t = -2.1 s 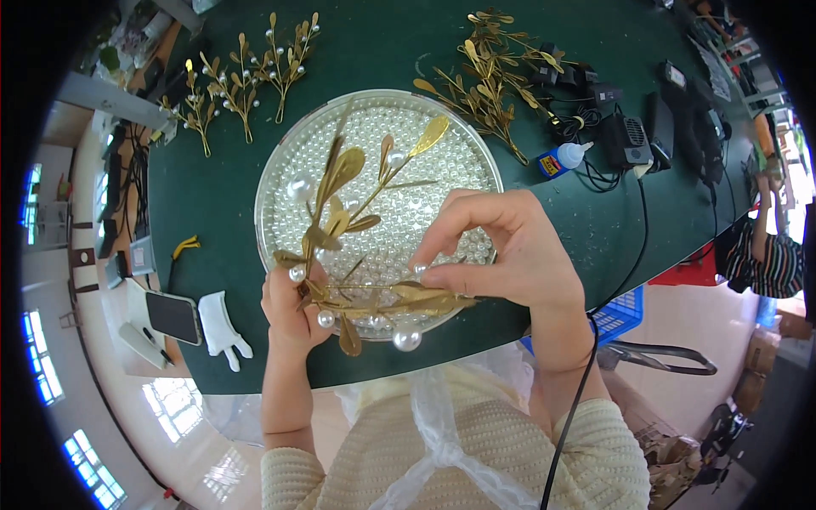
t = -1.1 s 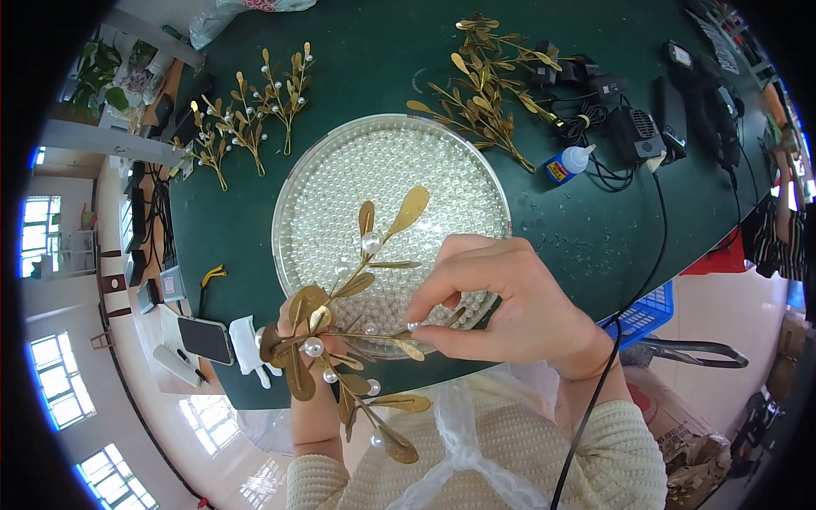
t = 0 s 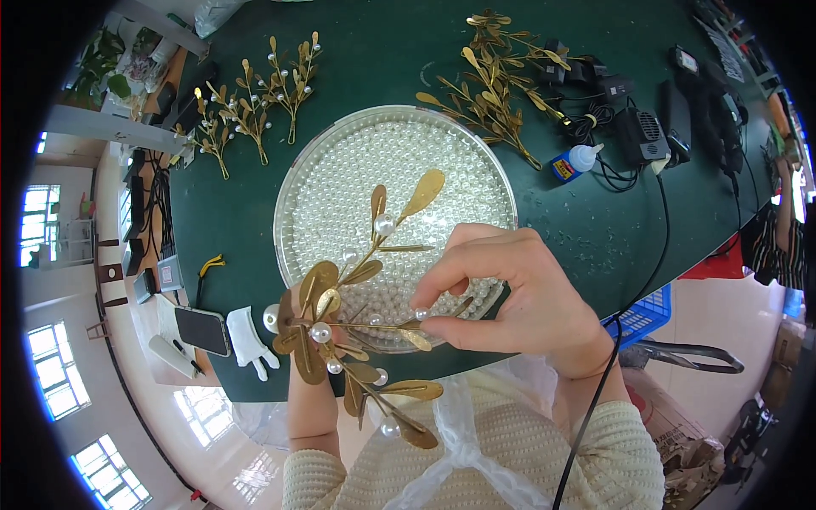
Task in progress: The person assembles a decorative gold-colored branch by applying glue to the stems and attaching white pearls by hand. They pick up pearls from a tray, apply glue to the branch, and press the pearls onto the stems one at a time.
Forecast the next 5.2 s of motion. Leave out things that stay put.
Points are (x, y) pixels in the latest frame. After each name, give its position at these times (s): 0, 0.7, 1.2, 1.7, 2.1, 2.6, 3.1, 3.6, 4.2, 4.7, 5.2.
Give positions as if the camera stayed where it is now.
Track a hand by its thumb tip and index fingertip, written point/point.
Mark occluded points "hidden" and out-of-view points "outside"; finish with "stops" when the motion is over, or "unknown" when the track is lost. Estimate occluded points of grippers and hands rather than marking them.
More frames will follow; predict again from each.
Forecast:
gold leafy branch with pearls: (337, 302) (331, 301) (319, 253) (304, 210) (295, 199) (300, 188) stops
blue glue bottle: (574, 162) (574, 162) (574, 162) (579, 156) (600, 158) (624, 134) (572, 172) (513, 258) (497, 254) (498, 255) (510, 246)
left hand: (290, 306)/(316, 312) (315, 324)/(315, 310) (316, 289)/(315, 288) (296, 270)/(304, 261) (292, 261)/(310, 253) (300, 252)/(315, 264) stops
right hand: (439, 324)/(432, 304) (439, 326)/(427, 305) (651, 153)/(691, 118) (564, 170)/(593, 139) (591, 158)/(593, 146) (664, 149)/(619, 181) (620, 181)/(568, 156) (527, 273)/(549, 260) (498, 270)/(526, 262) (501, 269)/(526, 261) (516, 262)/(537, 251)

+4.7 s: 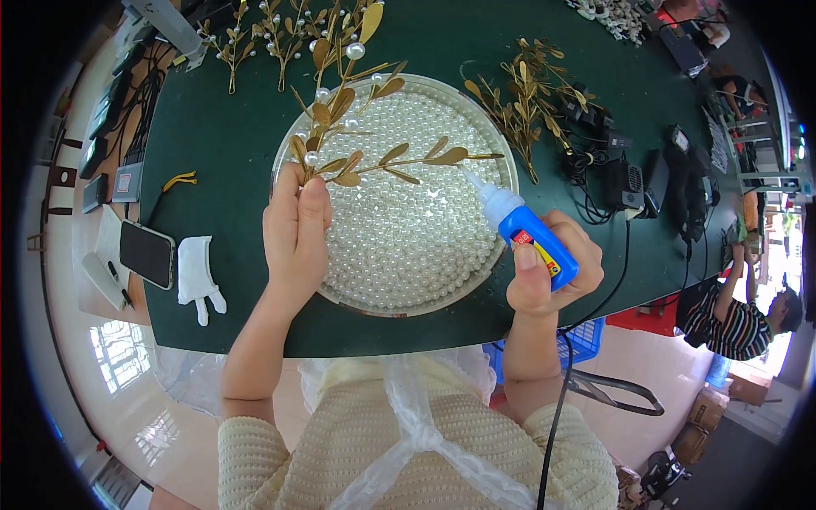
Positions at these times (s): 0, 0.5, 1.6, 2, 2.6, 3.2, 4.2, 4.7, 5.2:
blue glue bottle: (525, 232) (538, 227) (550, 216) (552, 216) (554, 216) (639, 202) (572, 204) stops
right hand: (520, 247)/(535, 248) (536, 242)/(544, 242) (561, 232)/(550, 221) (567, 230)/(555, 221) (569, 227)/(563, 228) (642, 226)/(620, 199) (583, 216)/(607, 206) (468, 201)/(467, 190) (464, 197)/(467, 193)

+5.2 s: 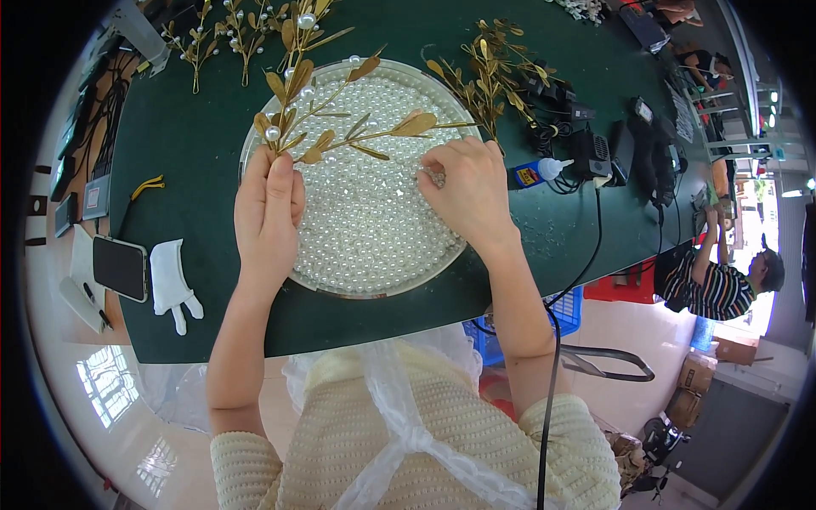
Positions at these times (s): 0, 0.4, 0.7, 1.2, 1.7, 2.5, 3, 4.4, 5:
gold leafy branch with pearls: (302, 97) (317, 104) (324, 108) (328, 111) (332, 112) (304, 131) (294, 126) stops
small white pearl: hidden (468, 160) (465, 164) (459, 165) (458, 164) (439, 184) (427, 188) (434, 184) (399, 183)
left hand: (282, 157)/(291, 184) (291, 168)/(296, 190) (294, 172)/(297, 191) (294, 173)/(303, 169) (298, 173)/(299, 188) (291, 173)/(298, 182) (278, 174)/(290, 182) (278, 174)/(288, 187) (278, 173)/(288, 179)
right hand: (432, 174)/(435, 170) (477, 167)/(468, 148) (472, 173)/(462, 150) (468, 172)/(456, 155) (466, 172)/(456, 153) (435, 203)/(443, 176) (427, 212)/(437, 180) (430, 206)/(444, 179) (447, 192)/(458, 163)

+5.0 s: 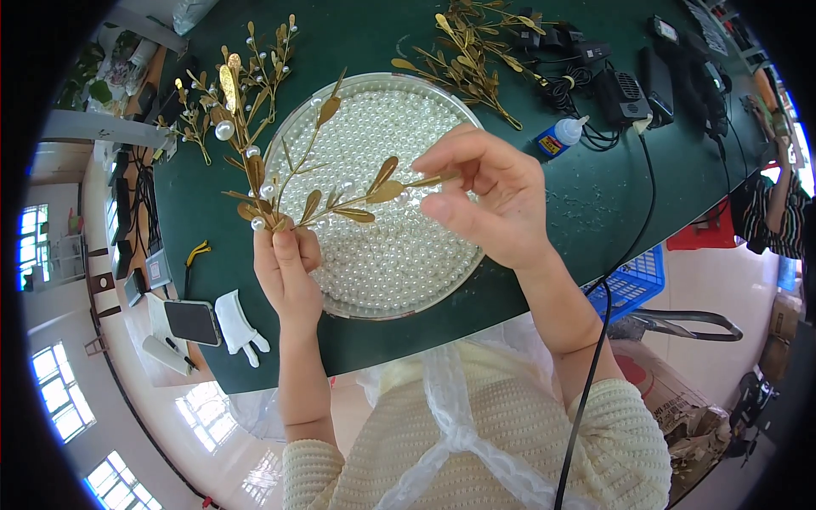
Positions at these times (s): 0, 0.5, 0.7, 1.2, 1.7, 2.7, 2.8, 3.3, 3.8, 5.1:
gold leafy branch with pearls: (278, 178) (270, 177) (279, 175) (288, 167) (300, 163) (313, 168) (314, 169) (316, 176) (291, 188) (282, 184)
small white pearl: (345, 186) (353, 182) (356, 180) (363, 176) (356, 179) (342, 185) (344, 185) hidden hidden (360, 192)
small white pearl: (402, 198) (388, 180) hidden hidden hidden (390, 180) (391, 180) hidden hidden hidden
left hand: (278, 229)/(296, 226) (270, 226)/(293, 222) (277, 225)/(300, 224) (284, 223)/(302, 231) (289, 223)/(307, 223) (296, 235)/(302, 240) (297, 236)/(303, 240) (306, 245)/(301, 244) (282, 248)/(296, 240) (279, 247)/(293, 233)
right hand: (426, 207)/(428, 172) (547, 108)/(506, 121) (549, 119)/(517, 100) (485, 157)/(473, 146) (463, 170)/(467, 150) (535, 123)/(550, 107) (534, 124)/(551, 106) (529, 123)/(539, 101) (524, 123)/(527, 109) (529, 128)/(532, 120)

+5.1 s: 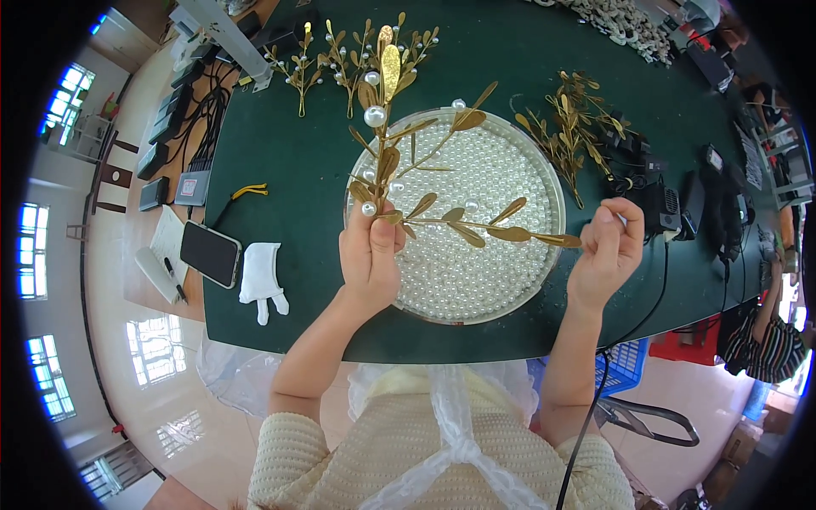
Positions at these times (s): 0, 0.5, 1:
gold leafy branch with pearls: (405, 170) (409, 180) (422, 176)
right hand: (603, 211)/(606, 207) (625, 278)/(629, 275) (593, 323)/(597, 322)

